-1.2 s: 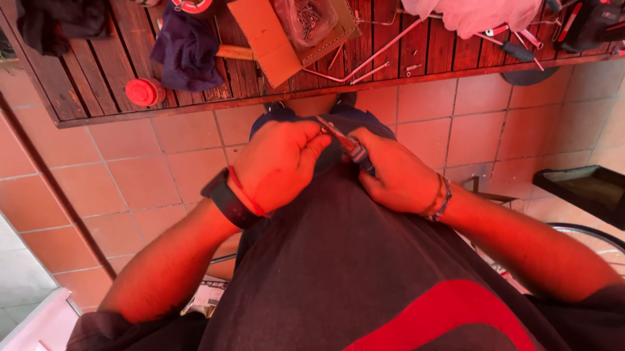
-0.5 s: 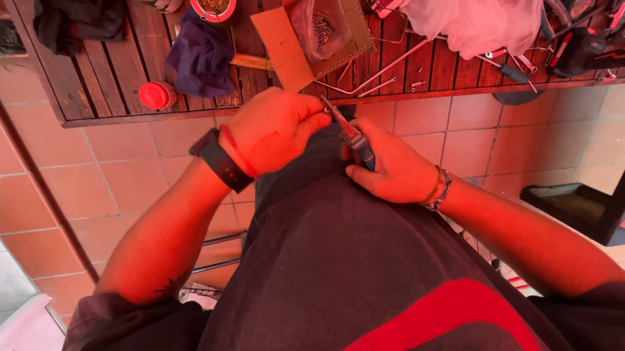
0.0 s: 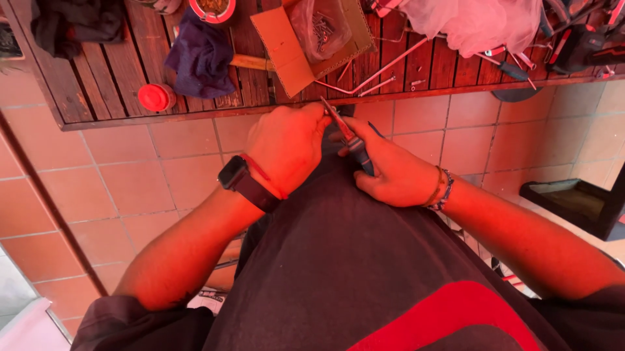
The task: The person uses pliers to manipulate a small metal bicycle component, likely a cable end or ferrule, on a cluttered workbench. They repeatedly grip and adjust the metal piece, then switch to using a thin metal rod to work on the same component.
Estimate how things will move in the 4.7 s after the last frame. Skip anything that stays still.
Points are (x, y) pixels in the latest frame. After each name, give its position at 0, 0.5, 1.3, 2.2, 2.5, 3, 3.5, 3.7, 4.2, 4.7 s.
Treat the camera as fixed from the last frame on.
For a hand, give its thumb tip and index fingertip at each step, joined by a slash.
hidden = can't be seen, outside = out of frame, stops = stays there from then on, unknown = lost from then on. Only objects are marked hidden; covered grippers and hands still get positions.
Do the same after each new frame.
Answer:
needle-nose pliers: (352, 139) (348, 130) (347, 129) (390, 135) (420, 153) (435, 146) (421, 134) (423, 131) (406, 121) (407, 121)
thin metal rod with looped end: (325, 112) (323, 106) (319, 106) (367, 127) (391, 152) (397, 131) (397, 136) (387, 122) (373, 113) (373, 122)
left hand: (330, 117)/(313, 128) (330, 113)/(311, 130) (317, 114)/(311, 127) (366, 139)/(375, 120) (396, 161)/(414, 147) (401, 143)/(422, 147) (398, 143)/(421, 158) (385, 128)/(411, 149) (371, 119)/(397, 139) (374, 134)/(398, 151)
right hand: (356, 170)/(332, 123) (333, 154)/(338, 137) (343, 152)/(343, 142) (377, 149)/(368, 109) (407, 176)/(396, 143) (432, 159)/(421, 123) (438, 146)/(430, 102) (430, 146)/(428, 99) (417, 145)/(416, 109) (423, 138)/(422, 114)

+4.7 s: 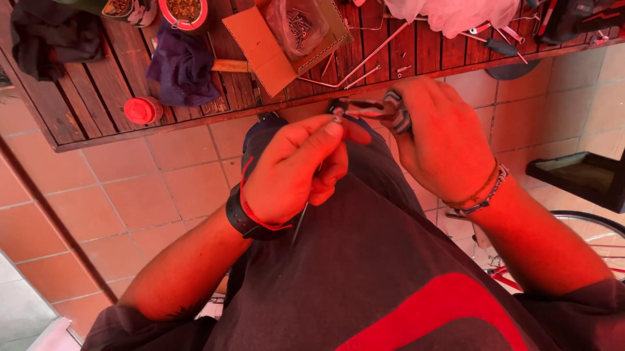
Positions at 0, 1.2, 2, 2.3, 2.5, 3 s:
needle-nose pliers: (379, 110) (394, 171) (354, 80) (355, 59) (359, 82) (379, 94)
thin metal rod with looped end: (338, 114) (362, 164) (327, 78) (326, 64) (327, 81) (322, 89)
left hand: (339, 126)/(368, 141) (366, 165)/(364, 188) (333, 80)/(342, 94) (329, 68)/(328, 76) (327, 85)/(334, 86) (317, 97)/(321, 107)
right hand: (398, 126)/(393, 101) (389, 182)/(393, 171) (376, 88)/(376, 82) (380, 76)/(379, 57) (369, 102)/(374, 86) (385, 122)/(375, 82)

